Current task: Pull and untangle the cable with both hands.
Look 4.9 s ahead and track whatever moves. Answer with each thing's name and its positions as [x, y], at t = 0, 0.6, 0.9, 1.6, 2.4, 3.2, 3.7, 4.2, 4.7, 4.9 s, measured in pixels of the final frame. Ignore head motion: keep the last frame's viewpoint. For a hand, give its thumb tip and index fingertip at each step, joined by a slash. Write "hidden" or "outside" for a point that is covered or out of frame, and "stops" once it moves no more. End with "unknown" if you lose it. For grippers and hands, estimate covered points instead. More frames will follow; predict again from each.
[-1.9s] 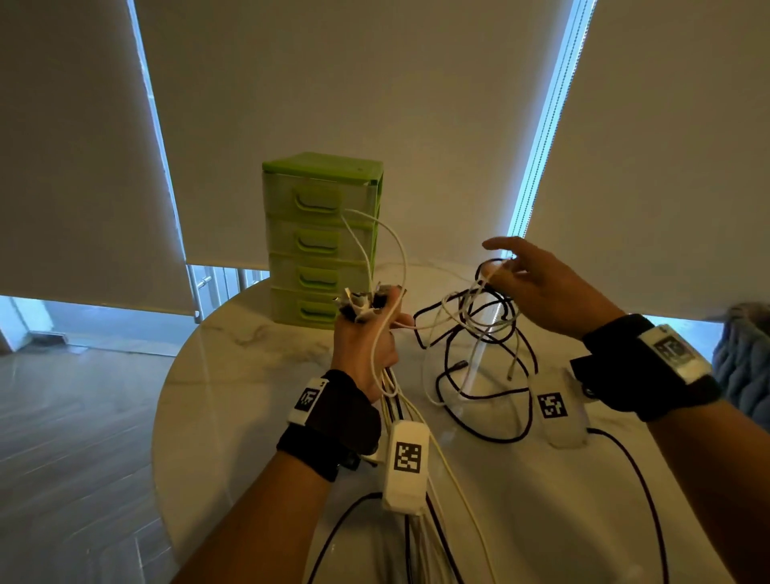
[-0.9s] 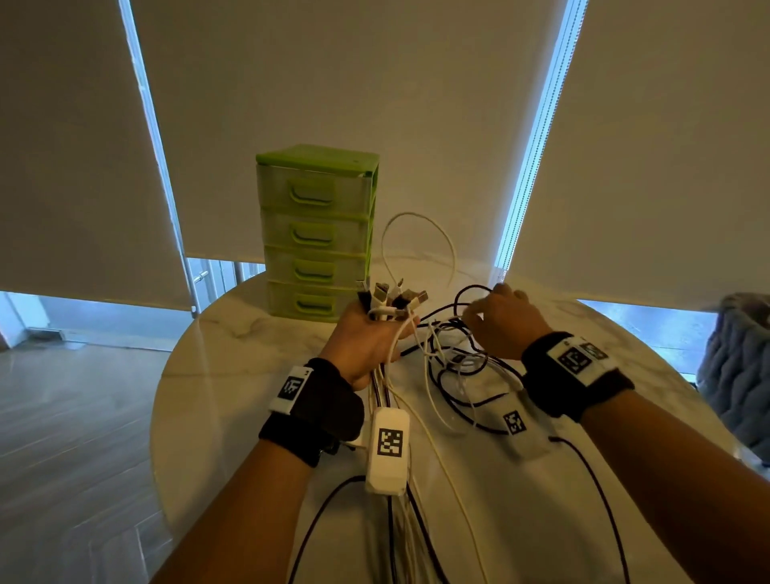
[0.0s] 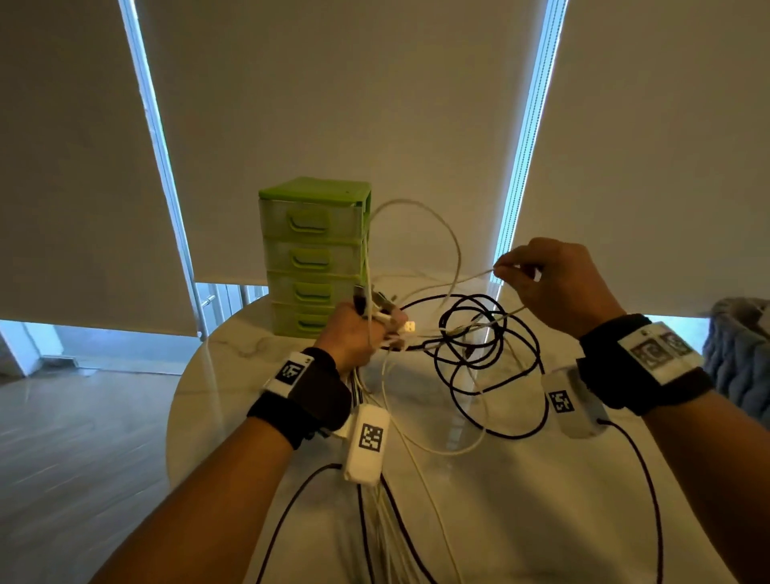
bundle of white and black USB cables: [359, 385] [354, 357] [342, 347] [353, 355] [306, 347] [312, 355] [306, 360] [308, 356] [252, 338] [274, 347]
white charging cable: [439, 295] [410, 299] [437, 282] [456, 336] [445, 311] [383, 334] [384, 323] [372, 341] [392, 294] [399, 302]
black cable: [479, 349] [452, 359] [491, 343] [438, 377] [445, 347] [405, 374] [405, 374] [405, 374] [414, 318] [422, 320]
left hand: [403, 314]/[398, 317] [374, 278]/[380, 290] [360, 269]/[361, 282] [375, 272]/[389, 283] [319, 260]/[337, 263] [326, 274]/[337, 277] [322, 283]/[331, 287] [327, 273]/[343, 256] [264, 266]/[274, 233] [280, 279]/[274, 251]
right hand: [494, 271]/[493, 261] [443, 307]/[448, 281] [530, 257]/[533, 258] [426, 350]/[420, 315] [496, 303]/[494, 297] [411, 358]/[403, 337] [439, 330]/[438, 343] [392, 349]/[400, 318] [532, 285]/[526, 285] [539, 290]/[528, 282]

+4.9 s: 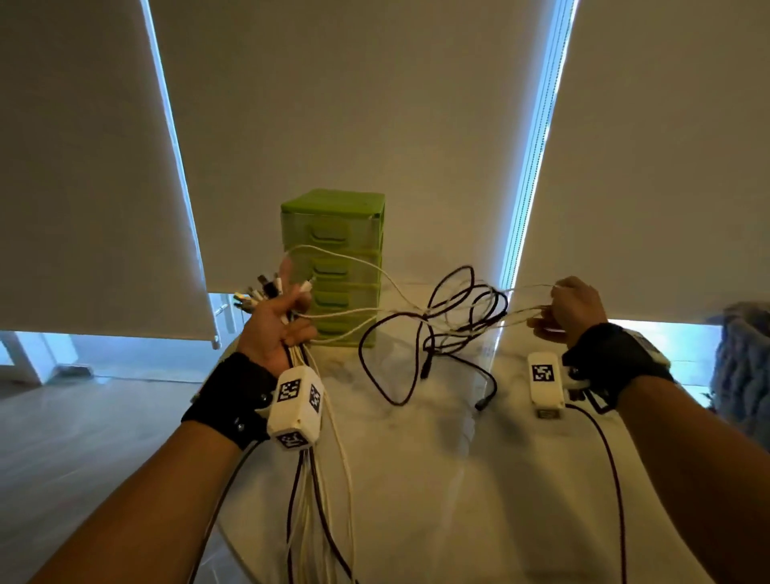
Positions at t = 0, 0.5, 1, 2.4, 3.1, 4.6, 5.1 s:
bundle of white and black USB cables: [300, 355] [376, 365] [408, 394] [366, 372] [339, 378] [359, 366] [361, 378]
white charging cable: [419, 311] [462, 310] [502, 290] [413, 322] [421, 319] stops
black cable: [443, 328] [455, 349] [505, 403] [437, 351] [450, 330] [422, 336] [428, 343]
left hand: [305, 289]/[300, 263] [429, 288]/[431, 269] [483, 361]/[472, 360] [374, 305]/[380, 306] [344, 297]/[337, 295] [375, 299]/[372, 296] [376, 307]/[381, 301]
right hand: [554, 297]/[543, 290] [473, 249]/[484, 275] [569, 156]/[555, 219] [473, 323]/[470, 329] [556, 301]/[562, 293] [441, 302]/[428, 306] [442, 299]/[429, 299]

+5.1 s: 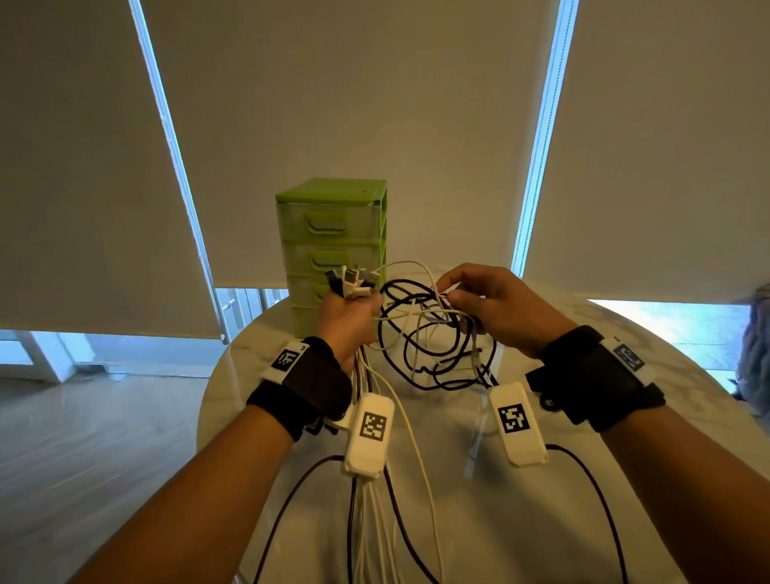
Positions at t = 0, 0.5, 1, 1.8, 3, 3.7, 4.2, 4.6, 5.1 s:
bundle of white and black USB cables: [363, 376] [349, 382] [345, 390] [342, 391] [314, 380] [409, 384] [352, 353] [360, 365] [364, 369]
white charging cable: [423, 313] [412, 331] [407, 364] [463, 327] [463, 307] [476, 323] [440, 332] [434, 358] [432, 356]
black cable: [433, 337] [421, 358] [428, 382] [457, 353] [514, 325] [462, 350] [497, 343] [483, 355] [483, 355]
left hand: [377, 300]/[383, 293] [367, 322]/[369, 307] [374, 331]/[378, 327] [355, 337]/[357, 326] [327, 296]/[342, 301] [460, 302]/[463, 303] [343, 276]/[352, 280] [355, 284]/[364, 290] [363, 292]/[372, 300]
right hand: [447, 289]/[433, 290] [422, 342]/[411, 307] [406, 320]/[398, 336] [567, 267]/[560, 267] [578, 262]/[579, 265] [477, 280]/[471, 299] [572, 273]/[555, 283] [526, 262]/[533, 250] [451, 382]/[448, 380]

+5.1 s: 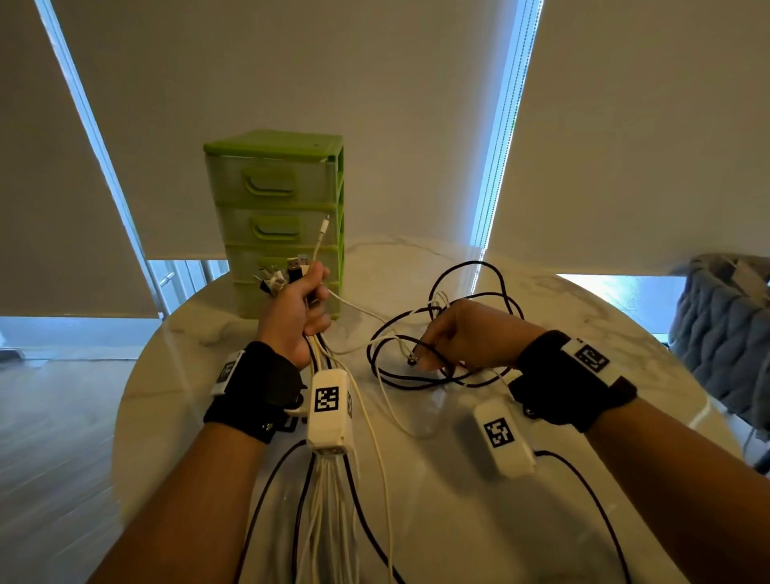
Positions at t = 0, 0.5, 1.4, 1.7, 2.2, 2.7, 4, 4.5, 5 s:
bundle of white and black USB cables: [320, 354] [345, 380] [320, 375] [320, 374] [312, 372] [311, 379] [245, 281] [258, 299] [247, 337]
white charging cable: [397, 337] [407, 317] [460, 297] [445, 303] [390, 297] [401, 236] [364, 253] [334, 282] [333, 281]
black cable: [451, 337] [437, 329] [422, 317] [415, 315] [394, 313] [427, 284] [406, 312] [377, 334] [408, 297]
left hand: [316, 265]/[328, 274] [378, 277]/[366, 284] [328, 283]/[316, 298] [338, 285]/[328, 294] [335, 282]/[332, 284] [326, 292]/[322, 299] [199, 172]/[207, 165] [248, 205]/[260, 201] [243, 272]/[231, 273]
right hand: [418, 364]/[415, 363] [412, 273]/[420, 298] [548, 247]/[548, 264] [479, 227]/[474, 237] [392, 244]/[391, 250] [460, 113]/[479, 101] [488, 254]/[512, 277] [391, 293]/[387, 257] [413, 260]/[416, 253]

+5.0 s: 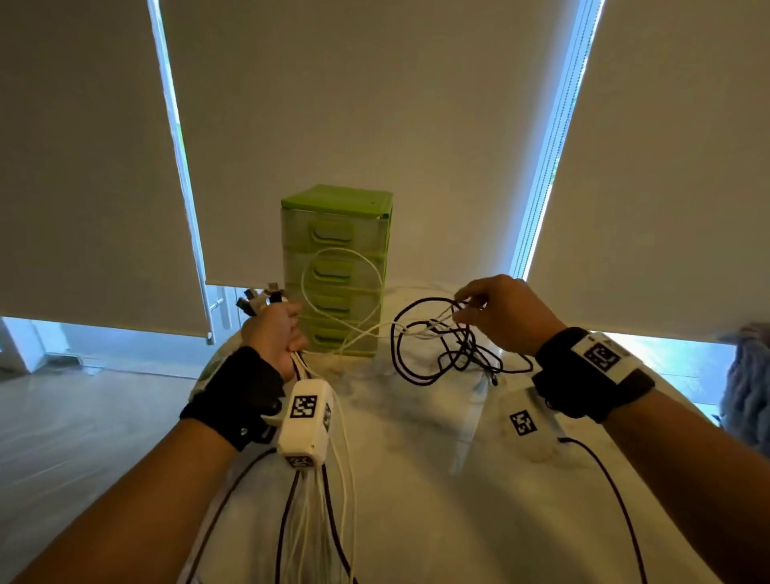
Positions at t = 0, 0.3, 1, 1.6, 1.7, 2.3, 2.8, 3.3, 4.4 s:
bundle of white and black USB cables: [300, 366] [365, 402] [355, 404] [341, 388] [345, 385] [330, 390] [334, 381] [308, 382] [319, 412]
white charging cable: [379, 323] [409, 309] [431, 335] [450, 310] [458, 314] [477, 361] [445, 368] [503, 342] [418, 375]
black cable: [445, 343] [443, 341] [434, 341] [443, 341] [442, 339] [407, 351] [396, 353] [399, 350] [391, 363]
left hand: [301, 308]/[293, 309] [406, 334]/[399, 332] [372, 325]/[373, 324] [371, 310]/[370, 305] [358, 310]/[356, 303] [321, 307]/[312, 308] [341, 299]/[338, 296] [311, 311]/[301, 313] [356, 315]/[345, 308]
right hand: [453, 309]/[455, 304] [449, 255]/[455, 262] [541, 346]/[549, 346] [509, 287]/[496, 275] [535, 289]/[530, 271] [644, 348]/[639, 357] [443, 372]/[449, 331] [599, 347]/[622, 375] [427, 389]/[416, 328]

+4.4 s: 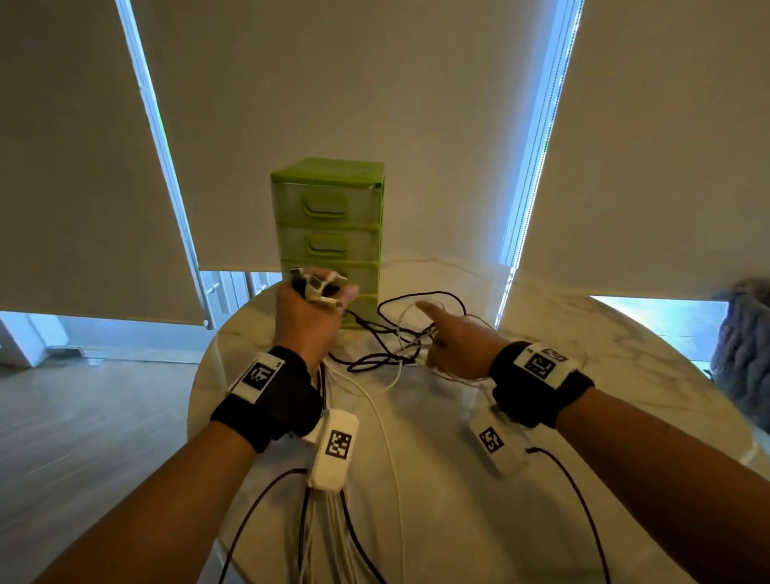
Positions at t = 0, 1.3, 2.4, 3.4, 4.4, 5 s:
bundle of white and black USB cables: [324, 382] [326, 362] [364, 371] [339, 367] [311, 317] [389, 336]
white charging cable: [419, 343] [523, 314] [431, 311] [508, 341] [387, 254] [424, 243]
black cable: [391, 331] [425, 334] [423, 356] [540, 368] [553, 293] [504, 340]
left hand: [354, 286]/[343, 280] [310, 294]/[309, 295] [413, 308]/[407, 315] [361, 271]/[355, 267] [290, 219]/[290, 230] [406, 238]/[415, 241]
right hand: [427, 355]/[414, 297] [544, 297]/[562, 292] [429, 362]/[412, 327] [519, 282]/[517, 291] [570, 304]/[576, 300] [447, 263]/[442, 282]

